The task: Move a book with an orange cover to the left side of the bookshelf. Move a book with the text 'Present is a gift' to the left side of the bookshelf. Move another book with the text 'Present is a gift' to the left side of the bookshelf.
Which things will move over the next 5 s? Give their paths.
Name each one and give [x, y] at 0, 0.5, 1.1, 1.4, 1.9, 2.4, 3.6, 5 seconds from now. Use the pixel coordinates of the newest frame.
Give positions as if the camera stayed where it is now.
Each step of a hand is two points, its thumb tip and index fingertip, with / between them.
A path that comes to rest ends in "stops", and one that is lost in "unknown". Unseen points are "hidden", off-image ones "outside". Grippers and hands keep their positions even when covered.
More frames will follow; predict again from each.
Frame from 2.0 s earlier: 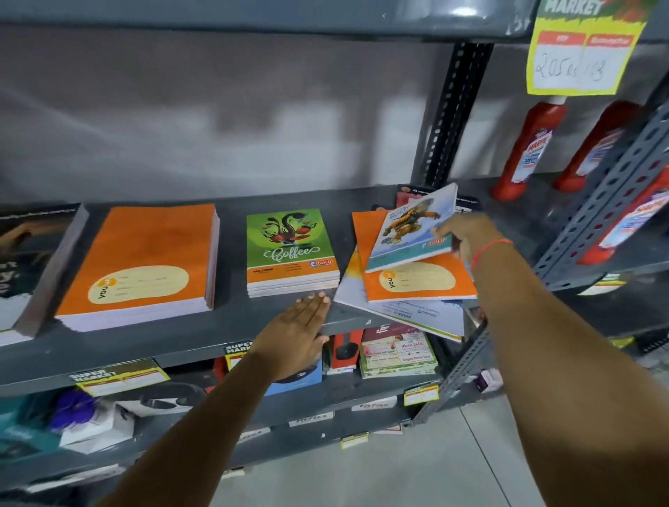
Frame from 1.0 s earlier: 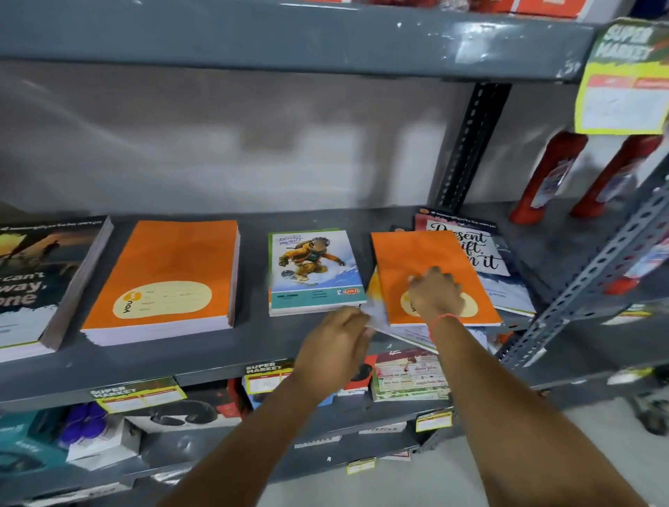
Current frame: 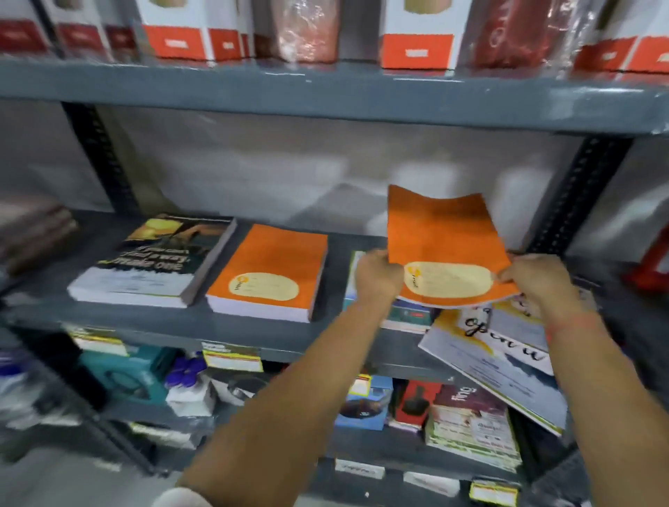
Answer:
orange cover book: [444, 249] [260, 258] [268, 267] stops
'Present is a gift' book: [528, 319] [528, 319] [528, 319] [528, 319] [559, 308] [554, 307] [138, 237] [153, 257]
'Present is a gift' book: [497, 358] [497, 358] [497, 358] [497, 358] [497, 358] [497, 358] hidden [488, 330]
left hand: [402, 266]/[406, 271] [221, 272]/[212, 271] [219, 275]/[223, 263] [345, 286]/[360, 286] [508, 326]/[492, 311] [494, 309]/[496, 297] [71, 281]/[59, 270] [433, 332]/[422, 347]
right hand: [495, 279]/[496, 274] [303, 285]/[305, 284] [309, 278]/[324, 273] [448, 287]/[451, 287] [598, 371]/[603, 373] [588, 368]/[589, 368] [162, 273]/[175, 262] [516, 337]/[536, 318]

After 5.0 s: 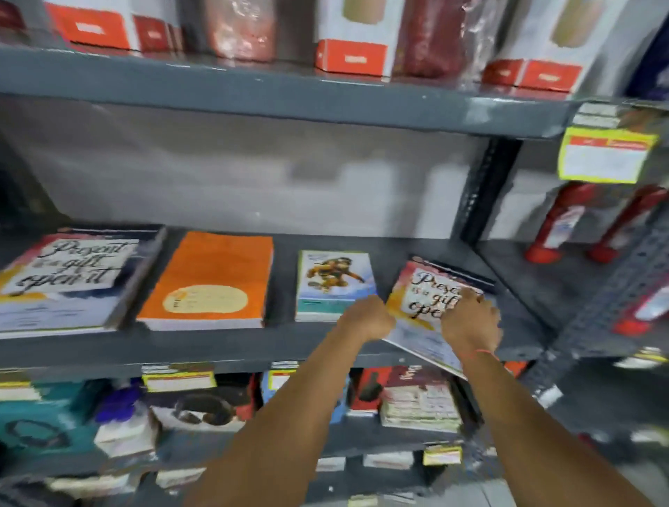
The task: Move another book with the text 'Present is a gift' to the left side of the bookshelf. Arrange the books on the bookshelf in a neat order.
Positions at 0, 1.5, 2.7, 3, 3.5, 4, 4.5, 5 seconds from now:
'Present is a gift' book: [433, 312] [265, 237] [46, 279] [46, 278] [30, 276] stops
left hand: [388, 320]/[379, 335] [193, 284]/[188, 279] outside outside outside outside outside outside
right hand: [456, 315]/[469, 296] [312, 269]/[312, 262] [90, 261]/[107, 262] [74, 262]/[122, 259] [79, 292]/[114, 276] [83, 334]/[111, 293] [81, 330]/[108, 294] [73, 324]/[106, 291]

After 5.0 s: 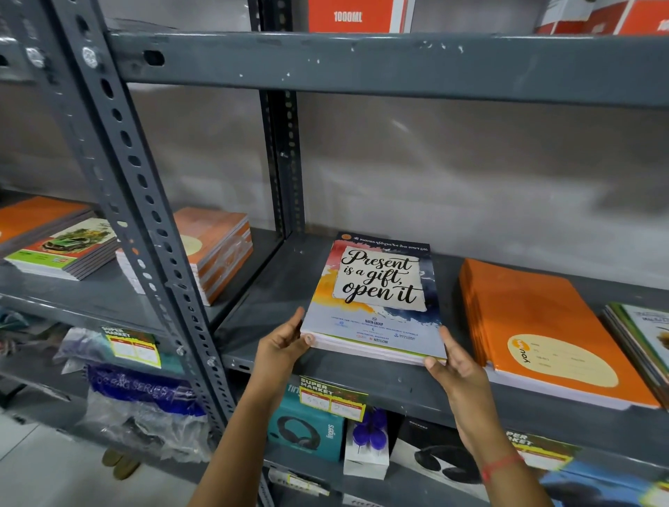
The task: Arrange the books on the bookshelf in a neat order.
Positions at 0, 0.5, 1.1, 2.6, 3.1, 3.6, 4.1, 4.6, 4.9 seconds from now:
orange cover book: [549, 332] [549, 332] [549, 332] [549, 332] [549, 332] [549, 332] [538, 325] [541, 326] [541, 321]
left hand: [311, 342]/[305, 313] [315, 335]/[308, 309] [316, 333]/[310, 307] [312, 327]/[310, 307] [307, 332]/[306, 311] [386, 350]/[376, 309] [514, 358]/[490, 333] [518, 370]/[497, 340] [505, 362]/[485, 341]
right hand: [422, 359]/[435, 323] [423, 355]/[435, 324] [427, 349]/[440, 323] [430, 353]/[440, 331] [429, 355]/[440, 333] [515, 373]/[522, 342] [630, 389]/[626, 360] [635, 396]/[628, 363] [637, 389]/[632, 360]

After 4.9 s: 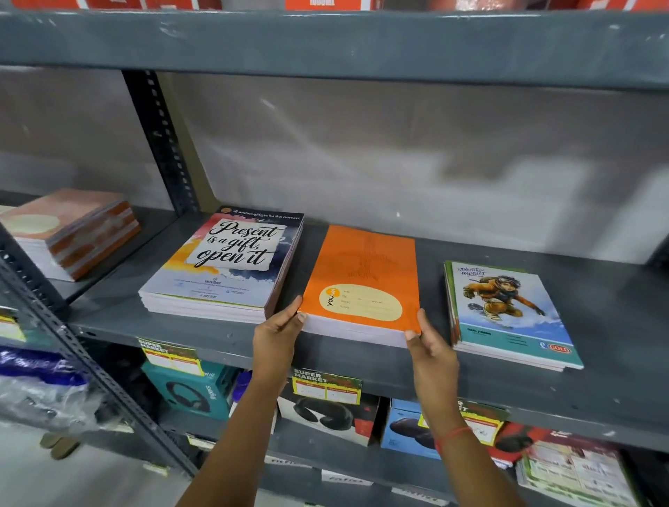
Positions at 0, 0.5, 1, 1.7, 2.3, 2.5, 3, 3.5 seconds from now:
small book with cartoon monkey cover: [508, 310] [508, 310] [508, 310] [508, 310] [479, 309] [474, 308] [468, 303] [472, 302]
left hand: [304, 313]/[300, 297] [310, 310]/[304, 294] [306, 318]/[304, 297] [312, 316]/[297, 288] [472, 330]/[455, 305] [472, 345]/[455, 308] [469, 343]/[457, 315] [466, 339]/[456, 315]
right hand: [405, 328]/[418, 305] [406, 328]/[421, 308] [407, 337]/[419, 312] [422, 341]/[430, 319] [559, 344]/[564, 321] [558, 361]/[560, 324] [559, 358]/[558, 327] [562, 356]/[560, 329]

